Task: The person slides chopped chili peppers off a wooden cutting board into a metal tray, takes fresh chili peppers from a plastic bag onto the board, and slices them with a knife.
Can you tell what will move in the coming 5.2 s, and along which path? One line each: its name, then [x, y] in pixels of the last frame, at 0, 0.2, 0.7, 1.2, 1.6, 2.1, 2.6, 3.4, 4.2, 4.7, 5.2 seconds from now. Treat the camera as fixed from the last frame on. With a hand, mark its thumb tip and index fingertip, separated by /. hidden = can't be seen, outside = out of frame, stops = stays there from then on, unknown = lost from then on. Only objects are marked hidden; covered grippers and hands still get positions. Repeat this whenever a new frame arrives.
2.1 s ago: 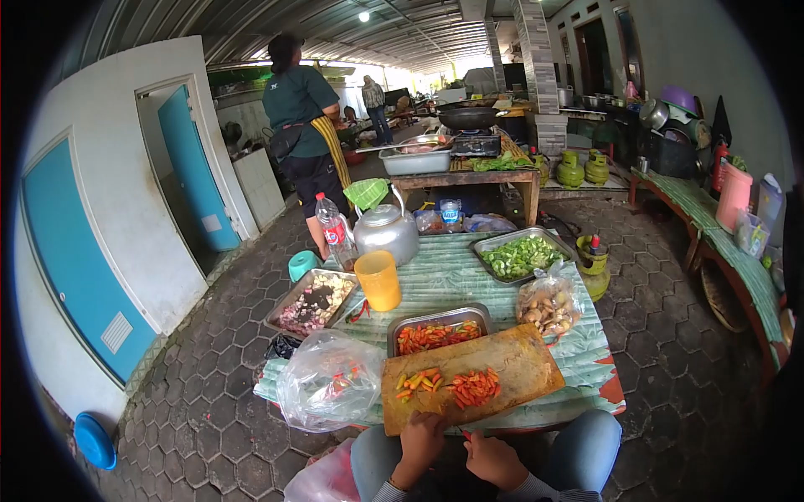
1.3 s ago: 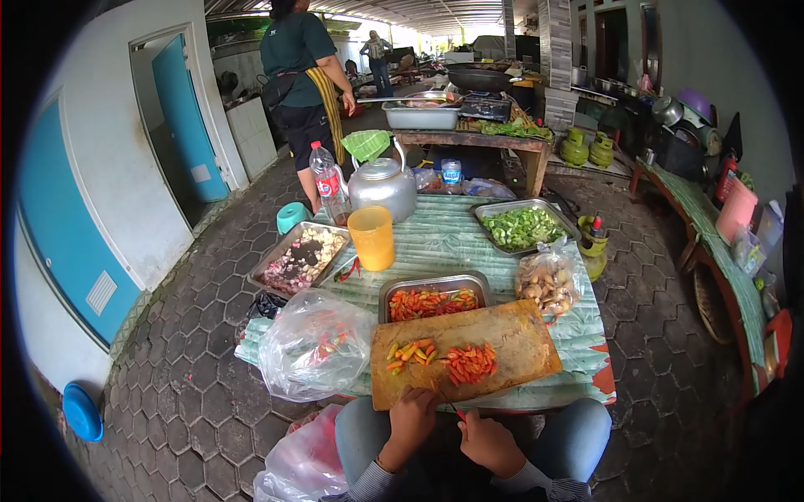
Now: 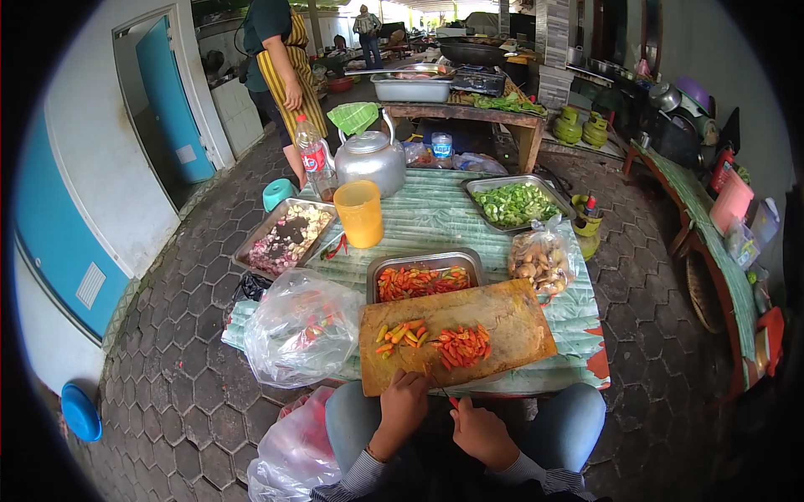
left hand: [423, 387]/[426, 384] [423, 386]/[426, 384] [426, 384]/[427, 380] [425, 383]/[427, 381] [425, 384]/[426, 381] [426, 382]/[426, 381] [422, 376]/[425, 375] [426, 383]/[426, 382] [363, 374]/[357, 368] [387, 356]/[386, 352] [394, 365]/[393, 363]

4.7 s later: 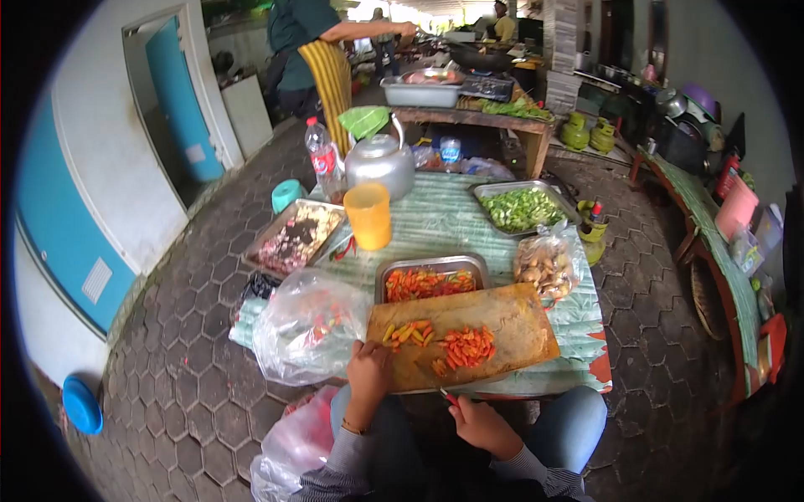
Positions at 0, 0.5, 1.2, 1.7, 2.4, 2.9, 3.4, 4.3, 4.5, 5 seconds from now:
orange chili pepper: hidden hidden [390, 347] [390, 347] [390, 347] [390, 347] [391, 347] [425, 363] hidden hidden
left hand: [394, 355]/[392, 351] [400, 364]/[399, 362] [429, 378]/[429, 374] [428, 378]/[427, 375] [428, 379]/[427, 376] [394, 370]/[392, 364] [392, 354]/[389, 353] [424, 374]/[424, 369] stops
right hand: [453, 405]/[462, 405] [460, 406]/[470, 405] [459, 403]/[469, 402] [453, 409]/[465, 408] [459, 424]/[470, 424] [465, 426]/[477, 424] [457, 414]/[468, 412] [456, 405]/[468, 406] [454, 404]/[464, 402] [453, 398]/[463, 399]

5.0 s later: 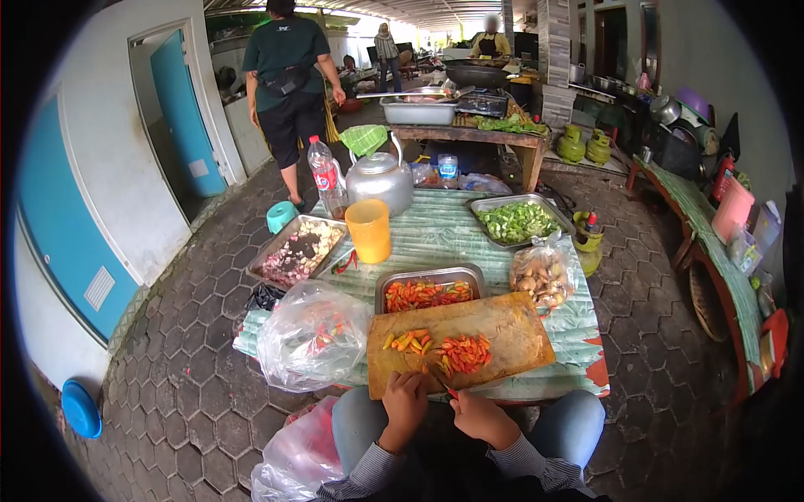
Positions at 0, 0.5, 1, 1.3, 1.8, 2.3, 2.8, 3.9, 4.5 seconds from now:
red-handled knife: [445, 385] [440, 385] [450, 405] [453, 400] [459, 388] [440, 389] [436, 389] [445, 392] [457, 390]
yellow-green chili pepper: [388, 340] [388, 340] [388, 340] [388, 340] [388, 340] [388, 340] [388, 340] [389, 338] [417, 371]
left hand: [422, 379]/[424, 375] [423, 382]/[424, 378] [424, 381]/[425, 379] [424, 380]/[424, 378] [423, 380]/[422, 378] [422, 382]/[423, 377] [422, 381]/[423, 377] [385, 343]/[383, 336] [420, 382]/[422, 376]
right hand: [451, 402]/[461, 403] [447, 404]/[456, 406] [457, 425]/[468, 426] [465, 423]/[477, 424] [462, 402]/[472, 402] [446, 408]/[457, 408] [440, 409]/[453, 410] [457, 408]/[468, 410] [465, 407]/[476, 408]

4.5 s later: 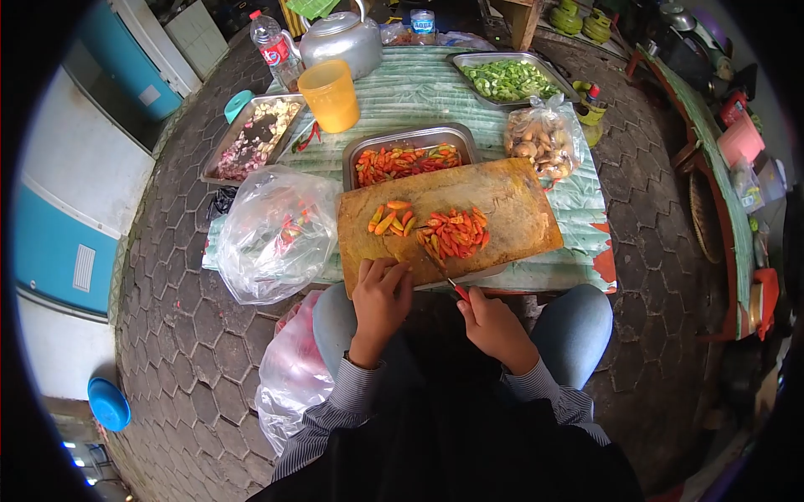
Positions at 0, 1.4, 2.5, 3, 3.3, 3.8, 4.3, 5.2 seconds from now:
red-handled knife: [450, 281] [430, 285] [429, 288] [428, 287] [426, 286] [425, 288] [429, 293] [441, 306]
right hand: [461, 303]/[473, 304] [441, 307]/[454, 308] [436, 309]/[450, 312] [433, 310]/[443, 310] [431, 308]/[444, 311] [427, 308]/[441, 313] [435, 320]/[448, 320] [457, 334]/[468, 336]

